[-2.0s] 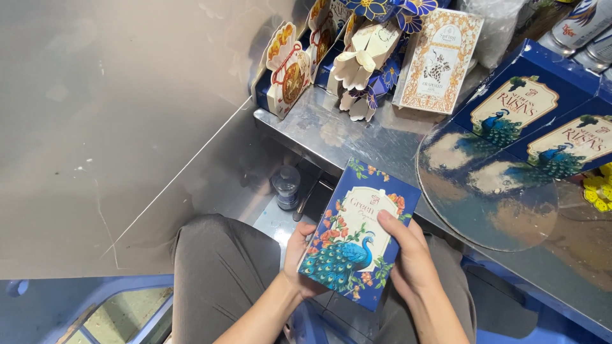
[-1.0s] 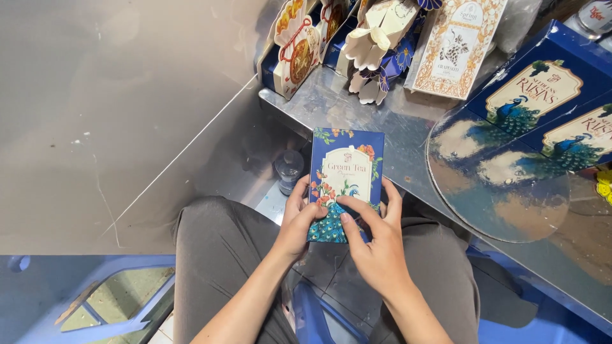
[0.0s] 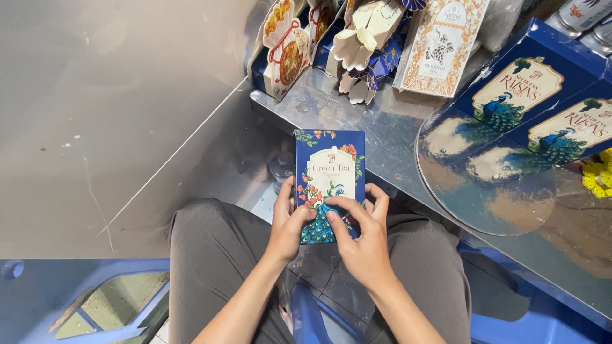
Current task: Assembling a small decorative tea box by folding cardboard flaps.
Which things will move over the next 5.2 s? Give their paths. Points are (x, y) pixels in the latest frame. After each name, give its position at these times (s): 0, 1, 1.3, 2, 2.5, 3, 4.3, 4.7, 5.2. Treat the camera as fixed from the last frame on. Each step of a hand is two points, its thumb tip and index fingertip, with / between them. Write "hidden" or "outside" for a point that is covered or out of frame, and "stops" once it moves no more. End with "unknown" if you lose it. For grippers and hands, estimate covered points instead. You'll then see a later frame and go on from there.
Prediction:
left hand: (311, 210)/(306, 176) (312, 211)/(304, 175) (310, 213)/(302, 177) (309, 219)/(302, 178) (320, 218)/(309, 175) (326, 214)/(307, 183) (333, 210)/(321, 190) (317, 210)/(316, 194) (320, 211)/(320, 185)
right hand: (332, 216)/(329, 204) (331, 215)/(332, 204) (327, 217)/(327, 213) (327, 223)/(326, 220) (332, 211)/(335, 209) (340, 214)/(340, 211) (341, 208)/(358, 188) (331, 215)/(354, 190) (333, 211)/(357, 189)

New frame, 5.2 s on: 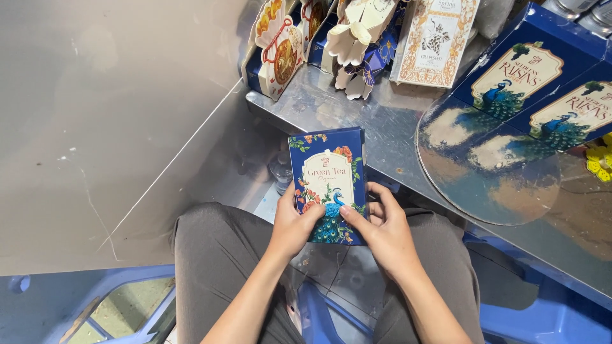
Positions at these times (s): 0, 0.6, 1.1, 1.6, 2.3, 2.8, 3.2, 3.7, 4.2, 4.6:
blue peacock Green Tea box: (328, 186) (350, 181) (344, 191) (344, 194) (345, 196) (343, 196) stops
left hand: (327, 210)/(324, 184) (278, 182)/(279, 168) (341, 204)/(341, 197) (337, 205)/(340, 200) (336, 206)/(338, 202) (337, 208)/(339, 205) (339, 207)/(340, 205) (332, 204)/(336, 202) (335, 204)/(337, 202) (337, 202)/(340, 198)
right hand: (340, 209)/(362, 186) (363, 193)/(371, 183) (347, 206)/(364, 187) (343, 214)/(364, 186) (345, 214)/(367, 189) (344, 215)/(366, 187) (346, 213)/(369, 186) (343, 216)/(364, 190) (342, 217)/(363, 191) (346, 212)/(363, 188)

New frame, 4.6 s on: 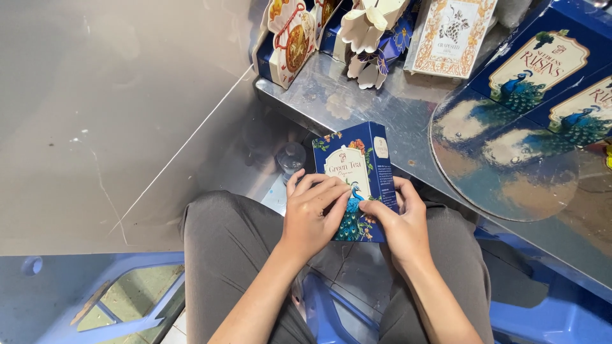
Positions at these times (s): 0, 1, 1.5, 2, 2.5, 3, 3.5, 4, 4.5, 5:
blue peacock Green Tea box: (352, 183) (354, 181) (367, 174) (357, 184) (359, 191) (364, 213) (353, 197) (355, 195) (358, 207) (340, 185)
left hand: (347, 192)/(350, 188) (320, 179)/(328, 180) (299, 171)/(304, 197) (342, 196)/(320, 144) (345, 202)/(327, 147) (349, 230)/(347, 165) (335, 200)/(328, 154) (338, 204)/(326, 148) (344, 223)/(337, 160) (322, 195)/(309, 148)
right hand: (356, 202)/(374, 179) (371, 200)/(372, 182) (381, 196)/(375, 168) (362, 203)/(412, 159) (366, 199)/(368, 195) (415, 184)/(418, 184) (405, 202)/(391, 212) (358, 200)/(356, 197) (414, 179)/(413, 181) (401, 188)/(401, 215)

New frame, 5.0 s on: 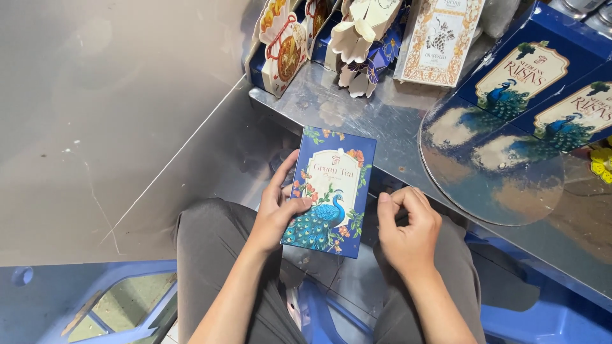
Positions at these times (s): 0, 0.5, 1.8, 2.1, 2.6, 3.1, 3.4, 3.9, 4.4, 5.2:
blue peacock Green Tea box: (329, 191) (339, 192) (347, 197) (345, 196) (345, 199) (343, 196) (343, 191) stops
left hand: (310, 202)/(299, 155) (323, 207)/(302, 151) (338, 218)/(307, 157) (340, 217)/(306, 159) (340, 216)/(306, 158) (340, 220)/(304, 164) (339, 210)/(303, 159) (341, 207)/(309, 158) (342, 207)/(313, 156) (342, 216)/(314, 158)
right hand: (388, 194)/(388, 220) (357, 200)/(358, 187) (358, 201)/(364, 202) (360, 202)/(357, 197) (359, 203)/(359, 202) (358, 201)/(358, 195) (351, 209)/(349, 205) (353, 200)/(356, 193) (352, 201)/(353, 195) (351, 198)/(351, 194)

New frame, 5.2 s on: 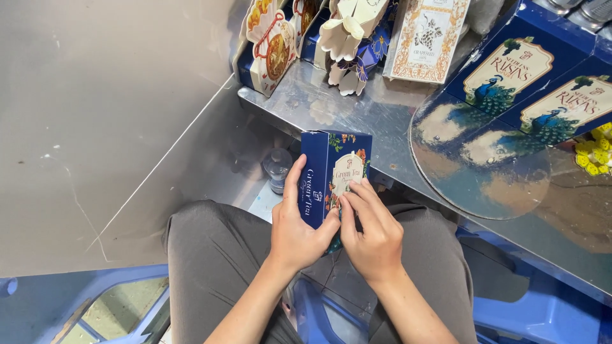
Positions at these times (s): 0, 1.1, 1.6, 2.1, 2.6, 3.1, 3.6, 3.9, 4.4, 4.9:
blue peacock Green Tea box: (337, 189) (343, 196) (330, 192) (328, 193) (331, 195) (338, 194) (331, 193) (335, 195) (333, 195) (341, 201)
left hand: (335, 215)/(305, 157) (334, 215)/(306, 157) (317, 208)/(296, 152) (316, 210)/(296, 156) (319, 218)/(298, 159) (328, 219)/(307, 160) (320, 212)/(296, 157) (324, 217)/(304, 159) (316, 207)/(298, 162) (335, 214)/(338, 204)
right hand: (343, 197)/(343, 193) (391, 177)/(384, 169) (343, 202)/(341, 197) (369, 178)/(363, 177) (342, 211)/(357, 174) (348, 210)/(359, 188) (342, 211)/(355, 191) (347, 207)/(361, 203) (355, 183)/(362, 171) (351, 187)/(365, 184)

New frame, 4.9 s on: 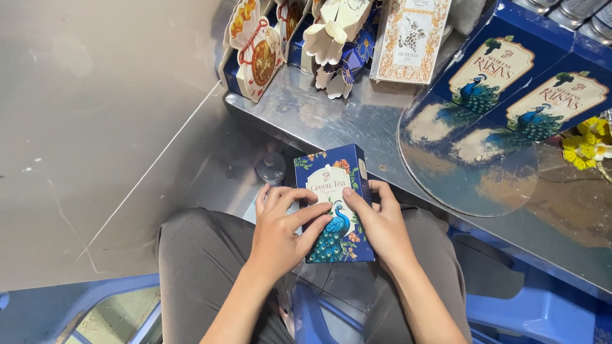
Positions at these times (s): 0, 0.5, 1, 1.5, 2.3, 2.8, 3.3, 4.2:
blue peacock Green Tea box: (335, 204) (333, 207) (332, 208) (333, 203) (342, 189) (334, 194) (335, 199) (334, 206)
left hand: (329, 217)/(331, 207) (329, 214)/(330, 210) (325, 207)/(331, 207) (331, 207)/(330, 212) (275, 177)/(278, 191) (329, 201)/(328, 191) (330, 205)/(325, 205) (330, 213)/(320, 211)
right hand: (343, 189)/(358, 185) (334, 198)/(353, 191) (338, 194)/(353, 188) (337, 192)/(354, 183) (361, 178)/(362, 169) (351, 188)/(356, 173) (346, 192)/(359, 174) (343, 199)/(353, 183)

